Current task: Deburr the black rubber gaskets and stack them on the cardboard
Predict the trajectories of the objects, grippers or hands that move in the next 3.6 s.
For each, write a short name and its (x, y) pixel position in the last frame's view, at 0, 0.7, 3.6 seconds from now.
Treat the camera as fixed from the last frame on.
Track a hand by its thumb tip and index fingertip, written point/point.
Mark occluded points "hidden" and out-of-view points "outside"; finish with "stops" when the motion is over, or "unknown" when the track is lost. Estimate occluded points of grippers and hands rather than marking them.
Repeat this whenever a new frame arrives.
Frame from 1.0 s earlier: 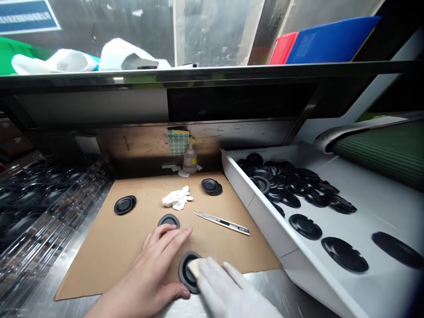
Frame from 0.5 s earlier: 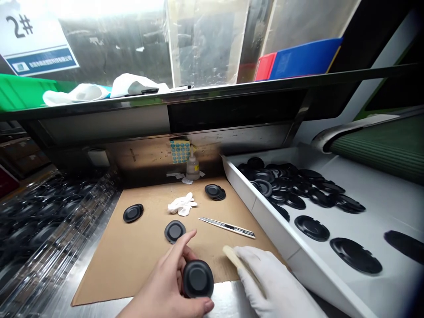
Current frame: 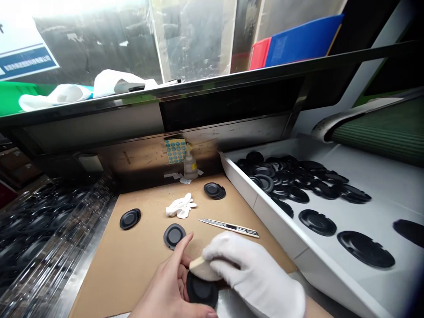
black rubber gasket: (202, 289) (200, 300) (205, 297)
beige deburring block: (205, 269) (190, 278) hidden
right hand: (213, 256)/(204, 265) (199, 259)/(195, 263) unknown

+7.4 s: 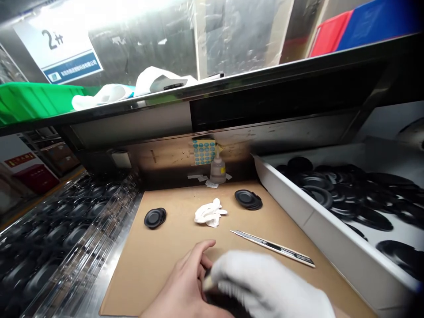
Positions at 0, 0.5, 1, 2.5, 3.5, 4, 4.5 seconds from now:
black rubber gasket: (216, 293) (214, 297) (223, 304) (220, 299) (226, 298) (228, 295) (235, 309)
beige deburring block: (212, 284) (205, 293) (208, 288) (214, 277) (237, 277) (239, 276) (287, 304)
left hand: outside/(209, 242) outside/(207, 236) outside/(211, 239) outside/(207, 237) (211, 313)/(214, 246) (210, 312)/(215, 246) outside/(244, 275)
right hand: (212, 301)/(199, 289) (214, 295)/(201, 293) (218, 295)/(204, 294) (218, 285)/(205, 288) (245, 293)/(236, 294) (250, 309)/(237, 303) (282, 308)/(264, 284)

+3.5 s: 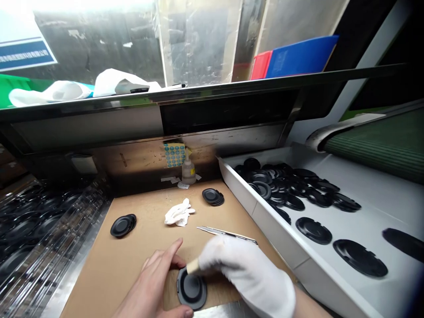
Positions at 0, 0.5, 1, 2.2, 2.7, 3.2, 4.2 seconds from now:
black rubber gasket: (191, 288) (193, 285) (197, 295) (189, 305) (184, 307) (189, 307) (183, 306)
beige deburring block: (197, 266) (200, 265) (235, 279) (208, 309) (189, 283) outside (174, 298)
left hand: (177, 306)/(182, 242) (177, 306)/(183, 242) outside/(205, 263) outside/(184, 254) outside/(181, 250) outside/(180, 251) outside/(176, 244)
right hand: (202, 278)/(196, 281) (207, 291)/(197, 289) (231, 284)/(220, 267) (192, 304)/(188, 298) (195, 291)/(188, 290) outside/(199, 314) outside/(172, 308)

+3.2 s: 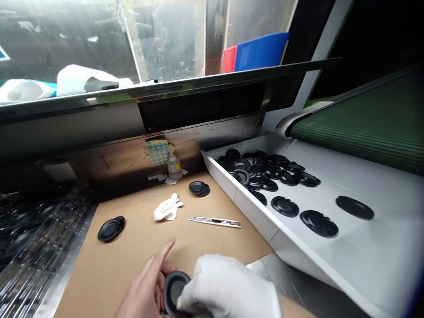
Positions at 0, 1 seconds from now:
beige deburring block: (185, 303) (162, 288)
right hand: (187, 303)/(186, 297) (161, 317)/(160, 298)

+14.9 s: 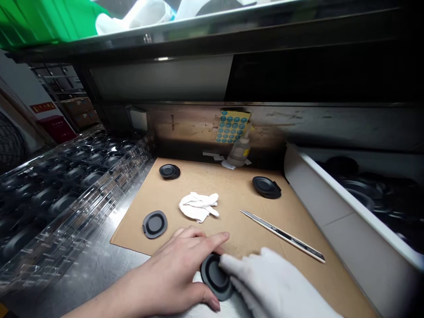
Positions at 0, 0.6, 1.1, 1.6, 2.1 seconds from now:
left hand: (223, 310)/(232, 235) (220, 310)/(239, 248) (220, 310)/(234, 238) (213, 291)/(236, 240) outside/(240, 244)
right hand: (205, 298)/(198, 271) (213, 286)/(210, 274) unknown

